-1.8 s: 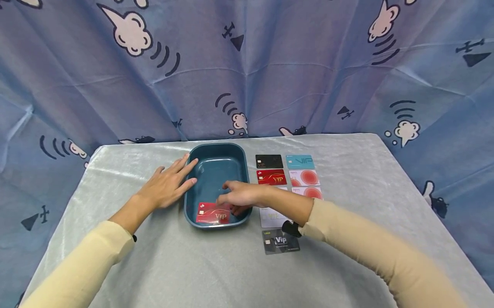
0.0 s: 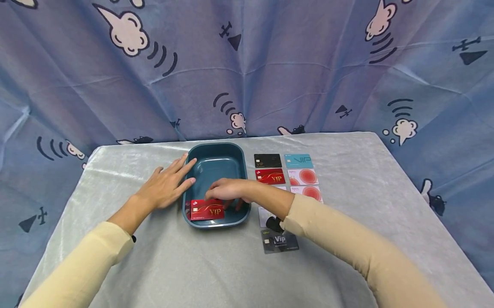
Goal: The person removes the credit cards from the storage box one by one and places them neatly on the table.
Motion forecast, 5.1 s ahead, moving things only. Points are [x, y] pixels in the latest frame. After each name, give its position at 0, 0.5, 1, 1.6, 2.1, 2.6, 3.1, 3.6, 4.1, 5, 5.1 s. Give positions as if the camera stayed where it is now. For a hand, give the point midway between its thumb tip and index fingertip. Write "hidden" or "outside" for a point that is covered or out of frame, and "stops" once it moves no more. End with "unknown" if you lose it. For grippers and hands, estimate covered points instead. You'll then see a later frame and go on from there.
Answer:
red VIP card: [208, 210] [207, 213] [208, 213] [209, 214] [213, 202] [230, 198] [262, 207] [294, 226] [314, 240] [319, 241] [319, 240]
right hand: [215, 197] [213, 200] [215, 207] [223, 207] [225, 194] [240, 188] [271, 196] [301, 213] [318, 227] [325, 229] [325, 229]

